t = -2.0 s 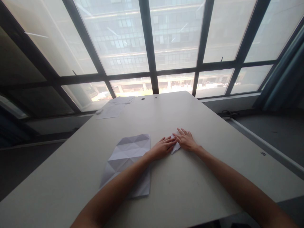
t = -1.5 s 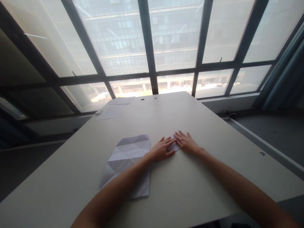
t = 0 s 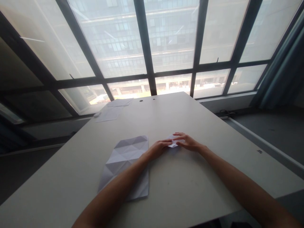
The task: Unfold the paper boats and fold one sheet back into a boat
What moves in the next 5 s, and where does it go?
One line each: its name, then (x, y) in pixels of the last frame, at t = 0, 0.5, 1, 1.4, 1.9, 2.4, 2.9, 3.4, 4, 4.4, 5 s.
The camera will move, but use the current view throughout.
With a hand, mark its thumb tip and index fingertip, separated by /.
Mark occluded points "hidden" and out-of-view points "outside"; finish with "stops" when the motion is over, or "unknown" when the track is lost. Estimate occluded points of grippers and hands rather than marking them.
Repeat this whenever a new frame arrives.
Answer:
left hand: (170, 146)/(175, 144) (167, 140)/(169, 139) (167, 141)/(171, 137) (173, 151)/(176, 140) (170, 148)/(168, 137) (164, 142)/(166, 137) (164, 142)/(166, 139) (167, 143)/(169, 142) (167, 144)/(169, 140) (167, 142)/(167, 143) (166, 144)/(171, 143)

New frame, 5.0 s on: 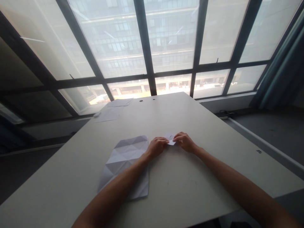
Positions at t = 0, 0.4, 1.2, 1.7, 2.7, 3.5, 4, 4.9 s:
small folded white paper: (171, 140) (174, 142) (172, 143) (172, 144) (170, 140) (165, 140) (162, 137) (164, 140)
left hand: (166, 144)/(171, 143) (170, 147)/(173, 144) (165, 141)/(168, 139) (164, 143)/(171, 143) (168, 138)/(164, 131) (164, 137)/(166, 136) (165, 138)/(165, 136) (168, 140)/(168, 140)
right hand: (178, 141)/(173, 142) (178, 139)/(175, 137) (178, 139)/(175, 139) (180, 141)/(174, 144) (174, 143)/(177, 143) (170, 142)/(175, 148) (171, 141)/(175, 147) (171, 143)/(173, 149)

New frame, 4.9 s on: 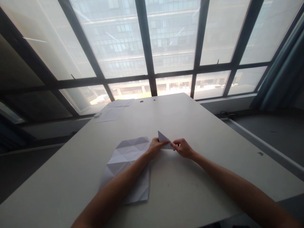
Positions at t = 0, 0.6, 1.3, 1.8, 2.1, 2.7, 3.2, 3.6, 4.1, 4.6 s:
left hand: (168, 141)/(168, 141) (168, 142)/(169, 141) (163, 136)/(163, 135) (167, 140)/(167, 139) (161, 134)/(163, 136) (167, 140)/(167, 140) (166, 140)/(166, 139) (169, 143)/(169, 144) (170, 143)/(169, 145) (165, 139)/(165, 138)
right hand: (171, 144)/(173, 150) (172, 143)/(174, 149) (175, 139)/(175, 145) (171, 146)/(176, 151) (172, 147)/(176, 151) (171, 143)/(175, 149) stops

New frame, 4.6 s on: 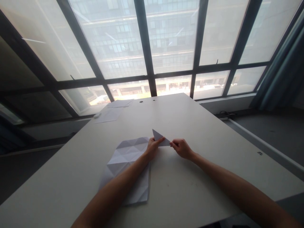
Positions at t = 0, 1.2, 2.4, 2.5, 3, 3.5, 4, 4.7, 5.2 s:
small folded white paper: (161, 139) (167, 148) (162, 138) (161, 138) (167, 142) (171, 138) (172, 138) (167, 134) (164, 133)
left hand: (164, 139)/(165, 139) (163, 136)/(163, 138) (162, 136)/(162, 136) (162, 136)/(163, 136) (169, 143)/(169, 145) (166, 139)/(166, 142) (165, 137)/(168, 139) (165, 139)/(164, 142) (163, 137)/(162, 139)
right hand: (171, 143)/(174, 149) (173, 149)/(176, 153) (175, 141)/(178, 147) (177, 139)/(179, 146) (170, 145)/(174, 150) (174, 139)/(175, 144) (175, 137)/(176, 143) (170, 146)/(172, 150) (170, 146)/(172, 151)

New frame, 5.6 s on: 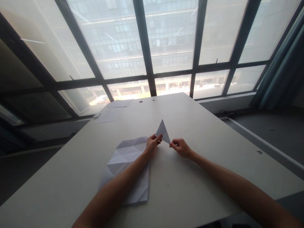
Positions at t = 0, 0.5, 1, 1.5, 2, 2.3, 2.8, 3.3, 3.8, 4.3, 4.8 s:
small folded white paper: (162, 132) (159, 131) (163, 132) (165, 134) (169, 138) stops
left hand: (162, 135)/(161, 137) (159, 134)/(158, 136) (162, 136)/(161, 137) (164, 137)/(163, 139) (169, 142)/(167, 145) (167, 139)/(167, 145) (168, 140)/(166, 133) (170, 142)/(169, 142) (172, 145)/(169, 141) (170, 143)/(168, 138) (165, 139)/(167, 135)
right hand: (170, 144)/(171, 149) (172, 141)/(172, 145) (171, 144)/(171, 148) (170, 144)/(171, 148) (172, 140)/(172, 145) (172, 139)/(173, 145) (173, 138)/(172, 143) (171, 140)/(168, 138) (170, 141)/(168, 137) (170, 140)/(168, 137) (172, 137)/(169, 137)

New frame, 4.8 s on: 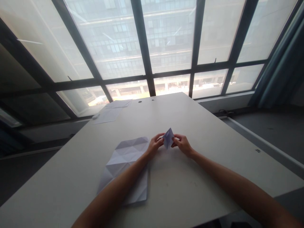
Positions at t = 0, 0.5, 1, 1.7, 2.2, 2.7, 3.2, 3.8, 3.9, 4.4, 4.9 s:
small folded white paper: (169, 138) (167, 139) (169, 146) (171, 153) (170, 152) (168, 140) (166, 137) (168, 140) (167, 140) (169, 145) (171, 153)
left hand: (164, 138)/(166, 134) (161, 136)/(166, 133) (168, 140)/(168, 140) (172, 146)/(168, 143) (173, 146)/(169, 152) (170, 142)/(171, 141) (168, 142)/(168, 142) (170, 143)/(169, 144) (170, 144)/(169, 144) (169, 141)/(170, 145) (172, 145)/(169, 152)
right hand: (171, 137)/(168, 137) (174, 138)/(170, 136) (174, 138)/(172, 145) (170, 143)/(171, 146) (170, 142)/(170, 142) (170, 141)/(172, 143) (168, 144)/(171, 151) (172, 138)/(175, 147) (173, 136)/(175, 146) (171, 141)/(176, 147) (171, 142)/(173, 146)

